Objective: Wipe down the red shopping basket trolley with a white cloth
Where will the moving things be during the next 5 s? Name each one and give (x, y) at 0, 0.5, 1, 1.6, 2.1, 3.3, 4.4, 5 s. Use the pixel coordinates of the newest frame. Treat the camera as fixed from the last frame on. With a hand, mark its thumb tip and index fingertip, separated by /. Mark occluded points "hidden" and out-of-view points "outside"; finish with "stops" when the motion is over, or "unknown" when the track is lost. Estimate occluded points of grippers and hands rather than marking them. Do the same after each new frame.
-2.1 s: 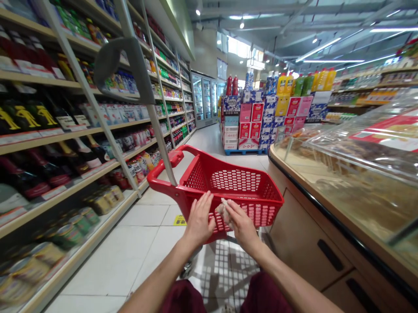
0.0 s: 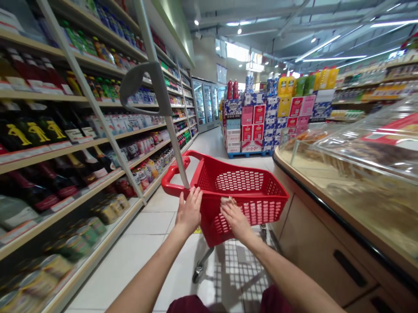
white cloth: (227, 203) (243, 217) (256, 207) (278, 209) (272, 214) (221, 216) (210, 213) (241, 199)
left hand: (196, 209)/(202, 191) (211, 212)/(214, 194) (223, 212)/(227, 196) (230, 216)/(233, 200) (223, 216)/(225, 199) (194, 232)/(199, 212) (185, 232)/(189, 211) (216, 226)/(220, 207)
right hand: (228, 215)/(218, 210) (248, 223)/(238, 219) (264, 220)/(254, 213) (282, 219)/(272, 213) (277, 220)/(265, 213) (224, 224)/(215, 219) (212, 221)/(204, 218) (249, 217)/(240, 211)

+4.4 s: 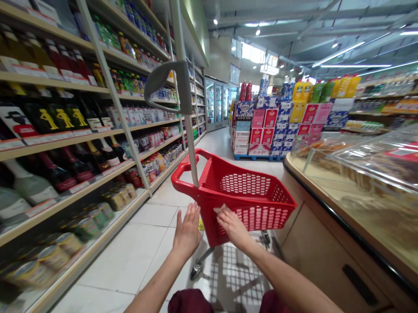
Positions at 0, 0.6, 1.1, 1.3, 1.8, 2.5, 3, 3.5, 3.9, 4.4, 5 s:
white cloth: (219, 211) (251, 201) (268, 207) (273, 212) (294, 202) (251, 201) (224, 200) (206, 214) (200, 209) (247, 196) (281, 198)
left hand: (195, 227)/(199, 207) (225, 225)/(230, 207) (246, 227)/(251, 210) (252, 227)/(257, 210) (256, 228)/(260, 211) (222, 223)/(227, 206) (204, 224)/(208, 206) (187, 226)/(191, 206) (188, 219)/(192, 200) (209, 201)/(213, 186) (215, 207)/(219, 191)
right hand: (221, 219)/(214, 215) (257, 220)/(249, 212) (273, 222)/(263, 216) (279, 224)/(269, 217) (297, 221)/(286, 213) (257, 217)/(247, 210) (229, 219)/(221, 213) (206, 221)/(199, 218) (198, 209)/(192, 208) (252, 197)/(244, 193) (283, 205)/(271, 197)

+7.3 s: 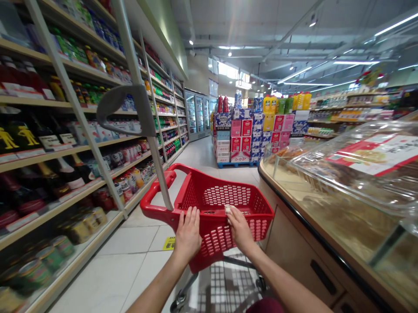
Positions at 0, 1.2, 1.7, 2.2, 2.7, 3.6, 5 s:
white cloth: (229, 210) (228, 212) (189, 211) (180, 153) (183, 158) (207, 220) (211, 202)
left hand: (198, 233)/(199, 210) (177, 224)/(177, 206) (171, 224)/(173, 205) (181, 225)/(184, 205) (184, 226)/(186, 205) (185, 223)/(190, 207) (206, 204)/(207, 190)
right hand: (238, 221)/(229, 212) (234, 217)/(226, 208) (194, 215)/(188, 206) (188, 170)/(175, 163) (186, 175)/(176, 170) (215, 226)/(206, 220) (214, 205)/(212, 190)

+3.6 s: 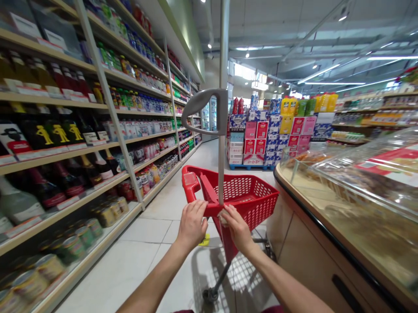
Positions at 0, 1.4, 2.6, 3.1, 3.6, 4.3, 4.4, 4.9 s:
white cloth: (223, 218) (230, 201) (219, 201) (212, 199) (189, 198) (202, 192) (198, 195) (194, 192)
left hand: (204, 218)/(208, 204) (224, 202)/(225, 189) (244, 202)/(245, 200) (235, 198)/(237, 195) (215, 200)/(216, 193) (201, 205)/(205, 191) (191, 203)/(199, 191) (194, 198)/(199, 190)
right hand: (231, 225)/(222, 218) (233, 204)/(230, 190) (257, 203)/(255, 188) (260, 205)/(258, 190) (262, 201)/(259, 189) (259, 202)/(255, 194) stops

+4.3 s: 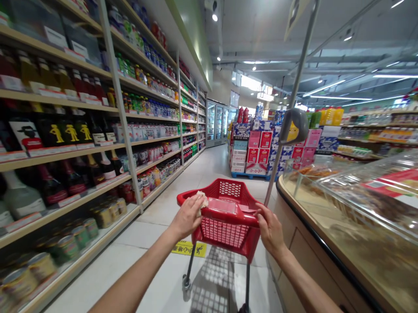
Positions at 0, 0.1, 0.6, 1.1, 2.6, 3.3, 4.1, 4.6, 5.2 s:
red shopping basket trolley: (223, 217) (225, 216) (225, 215) (224, 215) (225, 215) (229, 217) (232, 218) stops
white cloth: (201, 200) (197, 202) (192, 199) (211, 208) (177, 201) (201, 198) (194, 190) (228, 194) (265, 209)
left hand: (199, 213)/(204, 199) (189, 210)/(198, 198) (193, 206)/(198, 197) (206, 202)/(210, 193) (202, 199)/(204, 196) (206, 207)/(209, 198) (200, 195)/(203, 192) (237, 202)/(239, 196) (263, 220)/(267, 210)
right hand: (259, 215)/(255, 205) (260, 216)/(256, 206) (259, 218)/(258, 205) (256, 211)/(252, 204) (256, 218)/(249, 213) (261, 223)/(256, 218) (264, 221)/(258, 216) (275, 215)/(274, 200) (284, 213)/(284, 198)

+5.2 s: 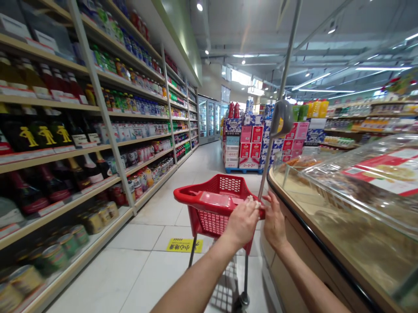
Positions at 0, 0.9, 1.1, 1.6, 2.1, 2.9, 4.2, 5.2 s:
white cloth: (252, 202) (228, 198) (199, 189) (189, 198) (202, 197) (205, 202) (184, 189) (215, 203)
left hand: (250, 213)/(255, 203) (226, 207)/(232, 197) (211, 199)/(215, 190) (202, 197)/(206, 191) (209, 200)/(213, 195) (229, 200)/(233, 193) (195, 196)/(198, 190) (228, 203)/(231, 195)
right hand: (269, 204)/(269, 190) (256, 204)/(255, 191) (255, 202)/(254, 190) (244, 206)/(243, 193) (246, 215)/(245, 200) (257, 215)/(257, 199) stops

